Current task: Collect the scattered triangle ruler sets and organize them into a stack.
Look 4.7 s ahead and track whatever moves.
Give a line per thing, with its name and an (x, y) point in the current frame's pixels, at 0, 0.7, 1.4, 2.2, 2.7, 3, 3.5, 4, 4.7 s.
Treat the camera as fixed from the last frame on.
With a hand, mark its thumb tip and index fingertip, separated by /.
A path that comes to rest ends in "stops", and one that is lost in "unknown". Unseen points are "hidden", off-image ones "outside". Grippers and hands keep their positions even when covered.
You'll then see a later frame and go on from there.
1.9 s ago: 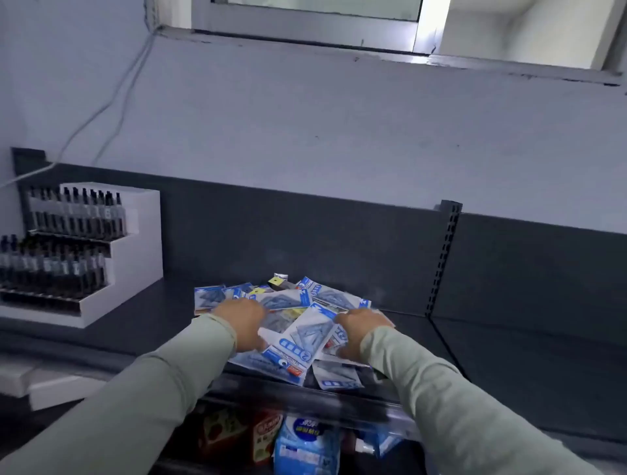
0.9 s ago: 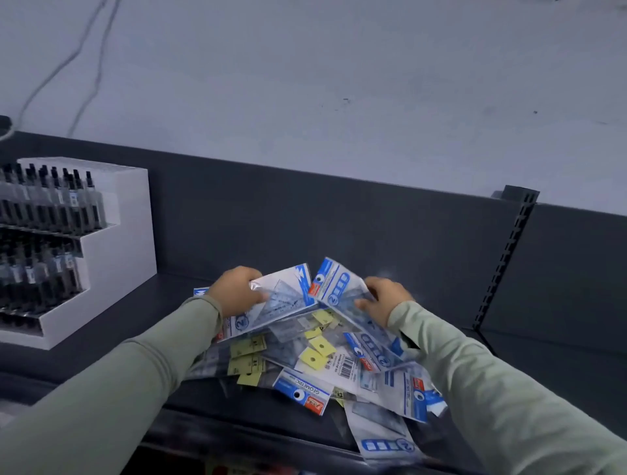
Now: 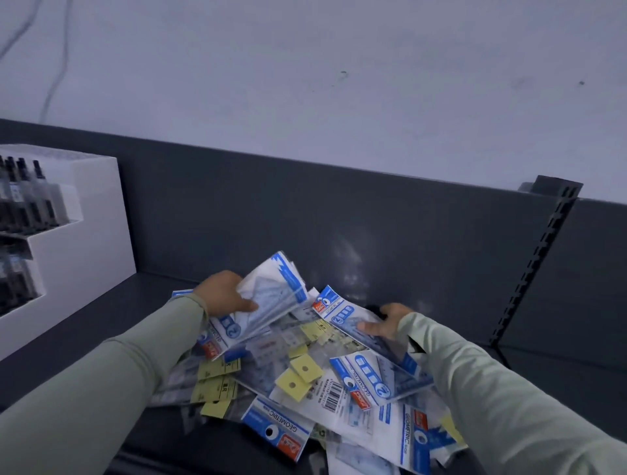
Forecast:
stack of blue triangle ruler packs: (361, 328) (389, 318) (385, 383) (390, 313) (412, 336) (461, 364) (461, 374) (456, 352) (390, 340)
blue triangle ruler pack: (255, 304) (201, 315) (203, 272) (343, 322) (390, 358) (446, 379) (448, 378) hidden hidden
blue triangle ruler pack: (377, 378) (377, 378) hidden hidden hidden hidden (423, 339) (445, 354) (386, 344)
left hand: (256, 307)/(246, 302) (202, 311)/(177, 304) (193, 277)/(193, 268) (338, 317)/(345, 305) (387, 338)/(368, 313) (385, 399)/(367, 350) (397, 330)/(404, 334) (471, 397)/(457, 404) (260, 326)/(234, 306)
right hand: (356, 323)/(380, 312) (382, 312)/(388, 303) (379, 382)/(384, 358) (387, 290)/(382, 287) (411, 321)/(417, 311) (465, 344)/(476, 336) (474, 348)/(481, 349) (448, 332)/(463, 341) (396, 323)/(406, 323)

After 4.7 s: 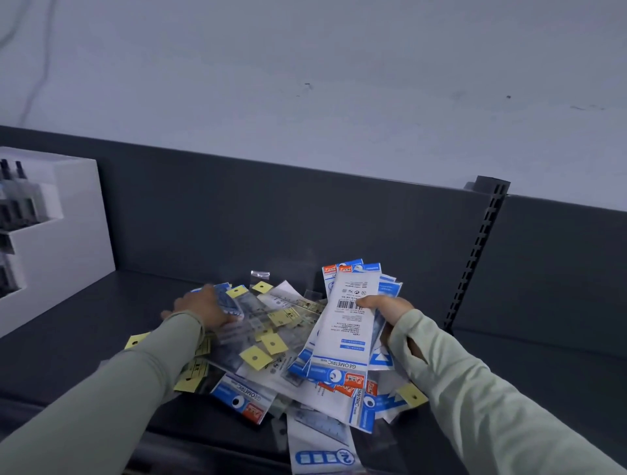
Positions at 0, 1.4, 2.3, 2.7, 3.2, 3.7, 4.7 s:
stack of blue triangle ruler packs: (349, 321) (405, 344) (418, 357) (399, 343) (405, 353) (401, 356) (398, 355)
blue triangle ruler pack: (346, 325) (417, 377) (429, 393) hidden hidden hidden hidden
blue triangle ruler pack: (221, 302) (396, 345) (414, 362) hidden hidden hidden hidden
blue triangle ruler pack: (328, 400) (335, 382) (328, 300) (376, 338) (389, 352) stops
left hand: (234, 315)/(210, 299) (317, 400)/(328, 348) (319, 288)/(315, 311) (369, 310)/(367, 318) (308, 319)/(285, 298) (303, 319)/(301, 322) (319, 312)/(309, 304)
right hand: (354, 305)/(363, 305) (402, 323)/(414, 326) (420, 334)/(426, 334) (394, 305)/(396, 310) (403, 324)/(409, 326) (401, 325)/(407, 329) (401, 324)/(403, 327)

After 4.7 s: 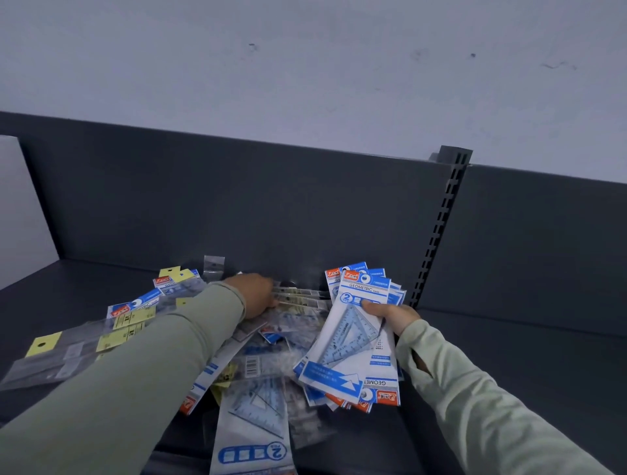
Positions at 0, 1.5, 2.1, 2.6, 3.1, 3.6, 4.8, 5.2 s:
stack of blue triangle ruler packs: (355, 338) (335, 347) (323, 338) (335, 324) (336, 316) (308, 313) (293, 332) (311, 321)
blue triangle ruler pack: (348, 336) (330, 347) (314, 339) (324, 313) (327, 300) hidden hidden hidden
blue triangle ruler pack: (216, 370) (237, 338) (261, 289) (281, 256) (286, 301) (285, 303) (274, 329) hidden
blue triangle ruler pack: hidden hidden hidden hidden hidden hidden (206, 290) (282, 302)
left hand: (274, 296)/(266, 289) (212, 378)/(233, 337) (239, 247)/(238, 258) (247, 236)/(250, 248) (279, 284)/(275, 294) (257, 282)/(263, 286) (196, 251)/(196, 265) (295, 307)/(287, 333)
right hand: (358, 306)/(362, 309) (338, 314)/(345, 313) (327, 309)/(336, 306) (345, 289)/(353, 294) (331, 278)/(336, 291) (310, 277)/(320, 292) (298, 299)/(312, 301) (311, 290)/(320, 296)

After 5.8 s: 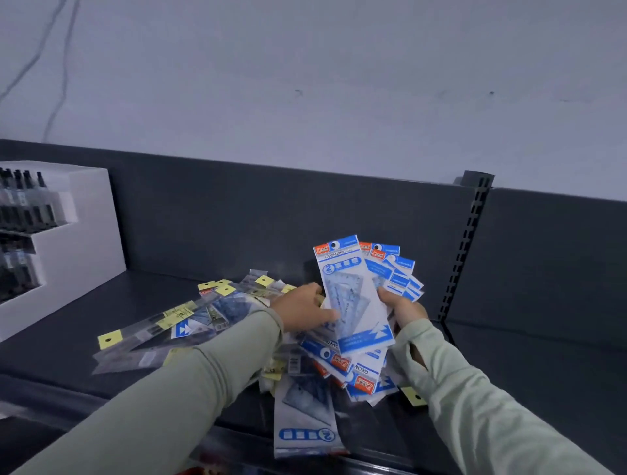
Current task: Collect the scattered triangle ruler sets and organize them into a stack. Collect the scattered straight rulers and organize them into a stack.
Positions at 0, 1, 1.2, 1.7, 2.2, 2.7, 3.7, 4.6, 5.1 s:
stack of blue triangle ruler packs: (364, 318) (580, 341) outside outside outside outside outside hidden hidden
blue triangle ruler pack: (353, 294) (545, 323) outside outside outside outside hidden hidden hidden
left hand: (341, 310)/(327, 304) (537, 321)/(543, 311) outside outside outside outside outside outside/(463, 460) (326, 409)/(306, 399)
right hand: (374, 292)/(379, 297) (589, 320)/(578, 312) outside outside outside outside outside (558, 467)/(510, 412) (389, 389)/(365, 359)

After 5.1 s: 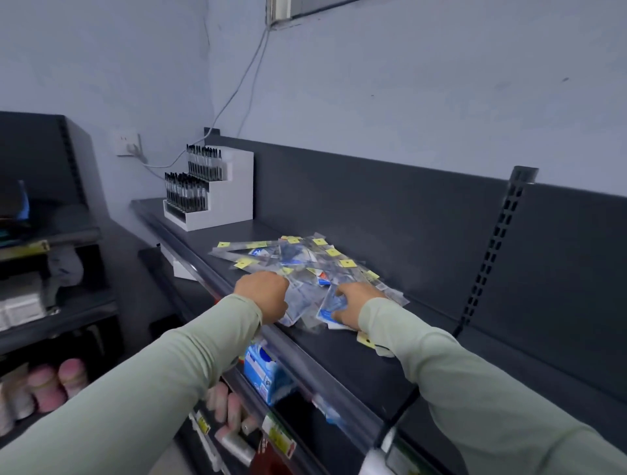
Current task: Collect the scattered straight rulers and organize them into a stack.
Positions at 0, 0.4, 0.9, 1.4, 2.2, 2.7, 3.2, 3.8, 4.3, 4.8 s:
bunch of clear straight rulers: hidden hidden (283, 284) (286, 291) (346, 248) (358, 251) (356, 241) (389, 258) (383, 280) (370, 274)
clear straight ruler: hidden hidden hidden hidden hidden (326, 236) (334, 209) (394, 257) hidden hidden
left hand: (282, 296)/(278, 290) (274, 284)/(269, 277) (276, 285)/(283, 261) (287, 263)/(292, 239) (316, 254)/(323, 253) (322, 229)/(327, 232) (312, 213)/(314, 213) (337, 263)/(340, 269) (340, 258)/(346, 254) (340, 221)/(345, 213)
right hand: (334, 310)/(334, 292) (292, 290)/(304, 281) (281, 274)/(291, 268) (296, 265)/(296, 260) (349, 253)/(344, 254) (360, 257)/(357, 258) (354, 246)/(353, 239) (386, 256)/(388, 258) (382, 277)/(390, 275) (363, 273)/(374, 268)

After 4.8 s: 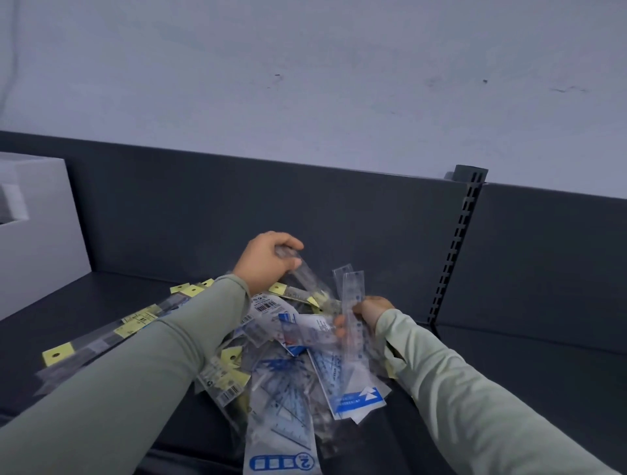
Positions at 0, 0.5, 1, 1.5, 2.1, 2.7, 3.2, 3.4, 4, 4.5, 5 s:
bunch of clear straight rulers: (353, 315) (335, 305) (361, 313) (355, 309) (357, 308) (340, 300) (302, 306) (288, 306) (275, 310) stops
clear straight ruler: (309, 279) (330, 303) hidden hidden hidden hidden hidden hidden hidden hidden hidden
left hand: (298, 259)/(304, 248) (316, 273)/(310, 253) (311, 336)/(304, 326) (306, 268)/(301, 269) (304, 347)/(302, 320) (335, 287)/(325, 283) (233, 277)/(236, 282) (225, 308)/(211, 298) (213, 310)/(203, 309) (191, 283)/(188, 267) (227, 331)/(210, 314)
right hand: (347, 318)/(350, 305) (324, 294)/(322, 296) (357, 325)/(353, 309) (353, 313)/(348, 303) (358, 314)/(351, 303) (339, 272)/(337, 286) (295, 290)/(300, 297) (279, 290)/(291, 292) (263, 294)/(272, 297) stops

